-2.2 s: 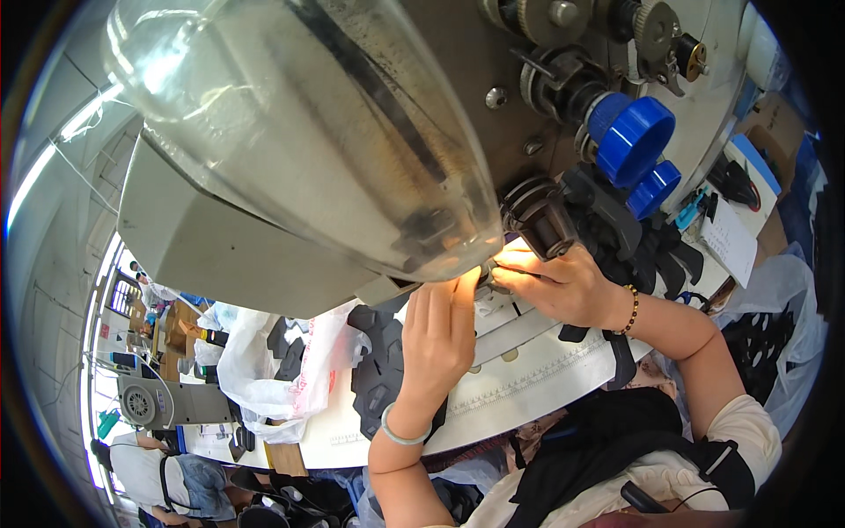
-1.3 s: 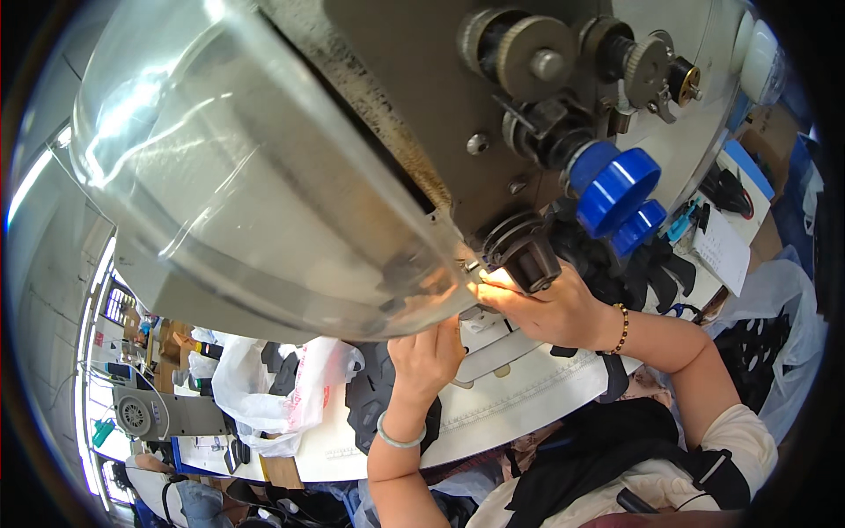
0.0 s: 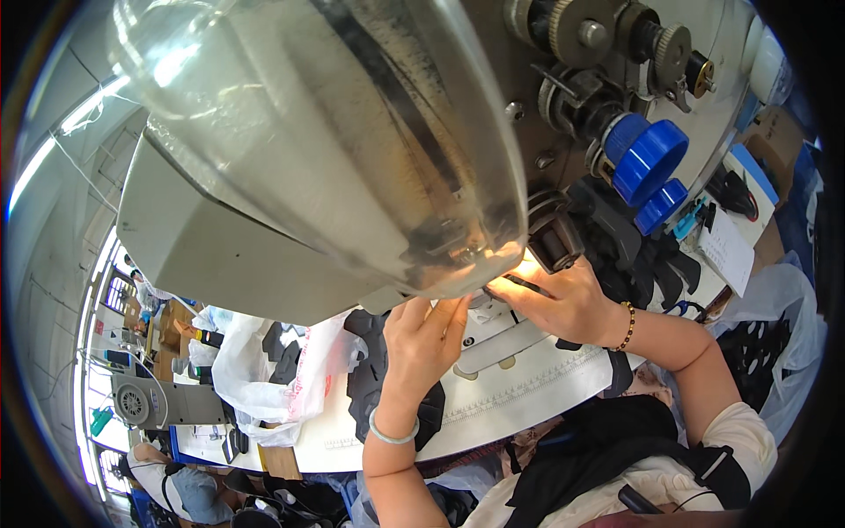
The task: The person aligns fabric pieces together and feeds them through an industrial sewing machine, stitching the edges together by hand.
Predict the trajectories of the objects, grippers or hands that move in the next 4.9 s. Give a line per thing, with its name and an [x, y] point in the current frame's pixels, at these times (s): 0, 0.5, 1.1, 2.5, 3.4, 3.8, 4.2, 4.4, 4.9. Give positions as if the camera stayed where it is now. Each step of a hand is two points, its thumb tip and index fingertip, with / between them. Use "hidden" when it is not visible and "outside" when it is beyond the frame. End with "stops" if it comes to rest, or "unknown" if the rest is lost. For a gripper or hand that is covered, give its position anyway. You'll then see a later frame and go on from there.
dark gray shoe panel with black trim: [473, 288] [481, 284] [480, 275] [454, 263] [453, 272] [453, 272] [436, 275] [410, 289] [445, 326]
left hand: [458, 301]/[463, 281] [466, 302]/[469, 281] [476, 298]/[471, 281] [479, 289]/[473, 277] [485, 290]/[474, 275] [480, 293]/[475, 275] [400, 285]/[398, 271] [392, 278]/[391, 265] [452, 278]/[444, 266]
right hand: [514, 298]/[495, 281] [517, 301]/[498, 281] [517, 303]/[495, 278] [470, 197]/[468, 211] [476, 214]/[477, 218] [485, 212]/[486, 216] [493, 212]/[491, 216] [490, 238]/[465, 215] [499, 231]/[475, 216]

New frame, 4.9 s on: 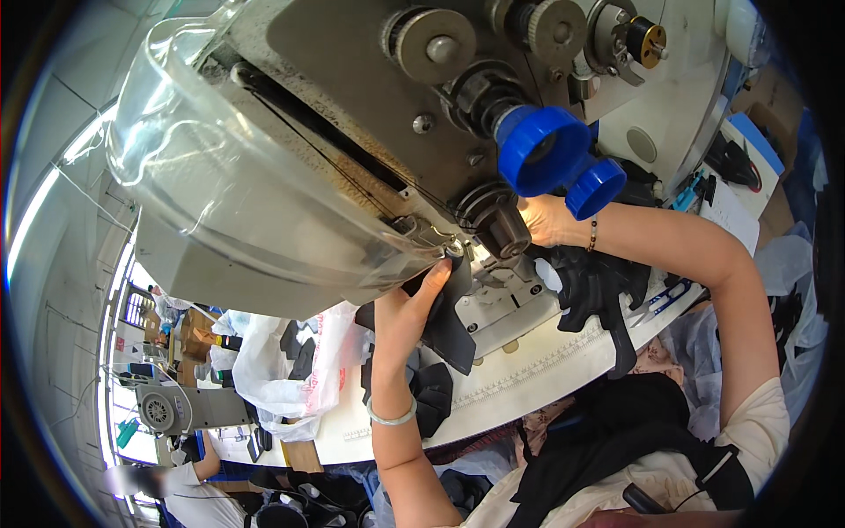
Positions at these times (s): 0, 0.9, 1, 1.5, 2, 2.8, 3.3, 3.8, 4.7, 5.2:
dark gray shoe panel with black trim: [442, 314] [457, 318] [458, 318] [457, 317] [460, 311] [359, 418] hidden hidden hidden hidden
dark gray fabric shoe panel: hidden hidden hidden hidden hidden hidden [431, 397] [417, 396] [437, 295] [435, 290]
black branched shoe trim piece: hidden hidden hidden hidden hidden hidden hidden [628, 191] [490, 296] [468, 304]
left hand: [446, 268]/[438, 257] [468, 272]/[442, 263] [467, 271]/[443, 263] [460, 270]/[445, 253] [457, 266]/[443, 252] [333, 407]/[313, 399] [380, 468]/[371, 458] [394, 385]/[383, 363] [468, 315]/[467, 268] [447, 311]/[456, 277]
right hand: [488, 219]/[464, 206] [499, 207]/[482, 201] [497, 205]/[481, 199] [485, 202]/[471, 197] [475, 186]/[462, 182] [510, 145]/[504, 144] [539, 120]/[555, 94] [629, 175]/[622, 147] [503, 290]/[491, 287] [503, 300]/[489, 289]

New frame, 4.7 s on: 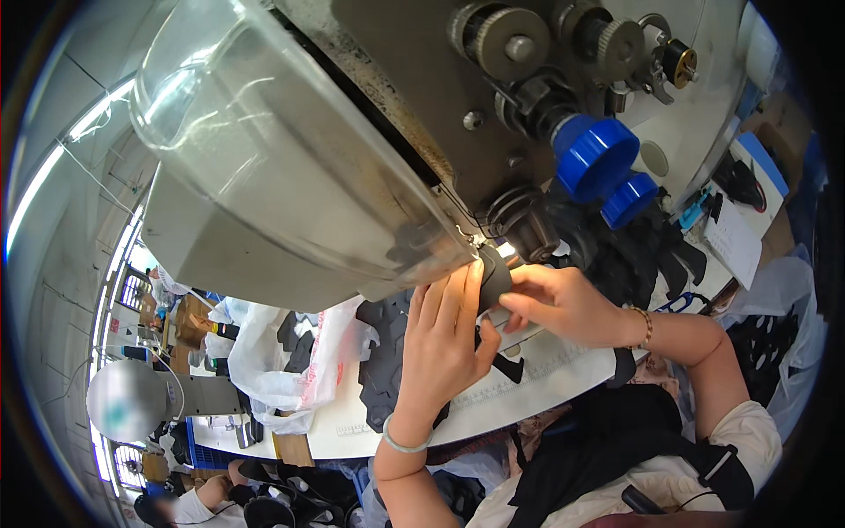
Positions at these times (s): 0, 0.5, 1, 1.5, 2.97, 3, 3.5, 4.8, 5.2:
black branched shoe trim piece: [496, 301] [474, 308] [477, 305] [480, 306] [466, 311] [467, 311] [467, 310] [476, 315] [476, 317]
left hand: [473, 319]/[476, 272] [453, 314]/[464, 280] [454, 302]/[463, 283] [460, 305]/[471, 282] [450, 312]/[460, 286] [450, 312]/[459, 286] [448, 310]/[459, 283] [454, 305]/[461, 279] [456, 305]/[462, 277]
right hand: [511, 296]/[498, 292] [510, 306]/[497, 294] [508, 307]/[500, 298] [510, 305]/[502, 297] [502, 310]/[491, 297] [502, 311]/[491, 297] [501, 310]/[488, 294] [503, 295]/[486, 280] [504, 292]/[489, 279]

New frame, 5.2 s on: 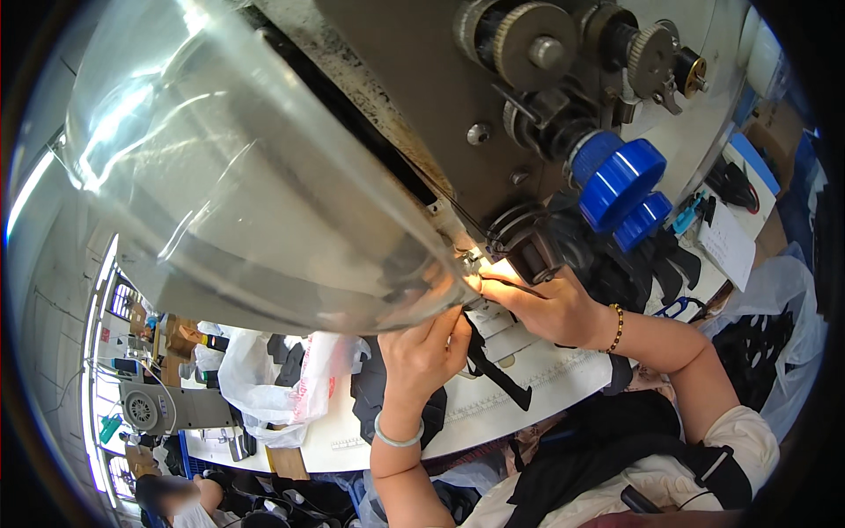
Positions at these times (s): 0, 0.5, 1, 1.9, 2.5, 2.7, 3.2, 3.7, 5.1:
dark gray fabric shoe panel: [436, 301] [436, 304] [437, 306] [414, 315] [407, 328] [410, 335] [446, 332] [461, 329] [451, 303]
black branched shoe trim piece: [473, 327] [473, 315] [486, 315] [500, 339] [503, 331] [505, 332] [499, 340] [511, 340] [507, 351]
left hand: [452, 316]/[459, 288] [443, 328]/[458, 287] [456, 325]/[470, 285] [473, 331]/[475, 300] [476, 330]/[482, 304] [477, 328]/[484, 302] [467, 337]/[459, 297] [476, 338]/[473, 299] [447, 350]/[487, 324]
right hand: [501, 302]/[486, 289] [505, 308]/[484, 291] [507, 300]/[489, 288] [496, 298]/[505, 318] [499, 303]/[498, 313] [500, 300]/[497, 306] [496, 306]/[488, 308] [499, 302]/[491, 302] [517, 335]/[502, 314]

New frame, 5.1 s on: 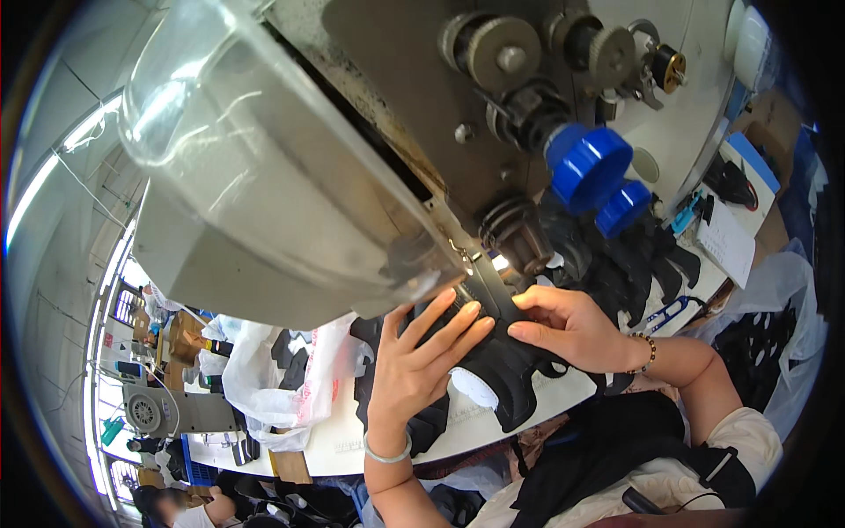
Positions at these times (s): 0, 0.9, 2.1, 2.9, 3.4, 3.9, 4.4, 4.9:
dark gray fabric shoe panel: [449, 304] [436, 310] [417, 286] [417, 299] [415, 290] [418, 289] [419, 310] [425, 311]
black branched shoe trim piece: [504, 350] [495, 329] [484, 314] [484, 328] [478, 324] [484, 320] [498, 320] [503, 320]
left hand: [445, 350]/[484, 323] [447, 332]/[464, 299] [429, 316]/[459, 279] [426, 321]/[452, 286] [434, 316]/[448, 282] [439, 313]/[450, 279] [432, 329]/[451, 291] [445, 329]/[457, 296]
right hand: [514, 333]/[500, 313] [502, 299]/[522, 281] [520, 186]/[526, 223] [518, 323]/[490, 294] [510, 322]/[484, 292] [513, 314]/[487, 285] [513, 310]/[481, 298] [519, 309]/[491, 301]

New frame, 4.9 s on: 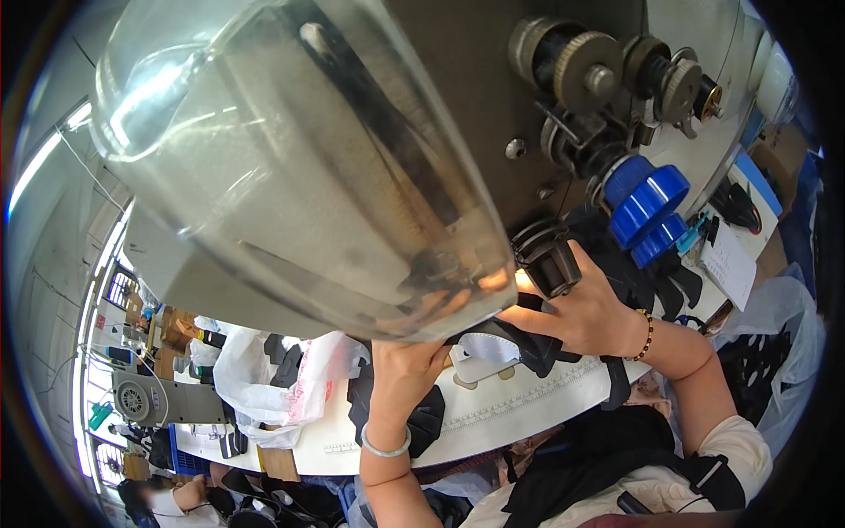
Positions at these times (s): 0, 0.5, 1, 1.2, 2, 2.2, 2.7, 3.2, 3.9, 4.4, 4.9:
dark gray fabric shoe panel: [429, 319] [435, 316] [442, 317] [441, 323] [443, 310] [445, 310] [450, 312] [476, 341] [504, 333] [498, 328] [469, 320]
black branched shoe trim piece: [508, 333] [520, 308] [517, 295] [512, 291] [517, 286] [518, 284] [523, 276] [515, 289] [524, 295] [518, 295] [518, 292]
left hand: [448, 338]/[463, 306] [458, 333]/[478, 296] [432, 346]/[461, 302] [431, 345]/[468, 304] [431, 333]/[452, 303] [436, 329]/[454, 301] [450, 331]/[463, 296] [437, 357]/[467, 309] [460, 350]/[491, 306] [478, 341]/[497, 309] [490, 332]/[506, 305]
right hand: [526, 322]/[498, 314] [546, 303]/[503, 299] [539, 311]/[509, 307] [540, 310]/[509, 308] [538, 299]/[518, 286] [539, 294]/[515, 281] [541, 286]/[520, 271] [543, 268]/[522, 263] [546, 247]/[537, 228] [507, 231]/[501, 248] [513, 236]/[511, 254]

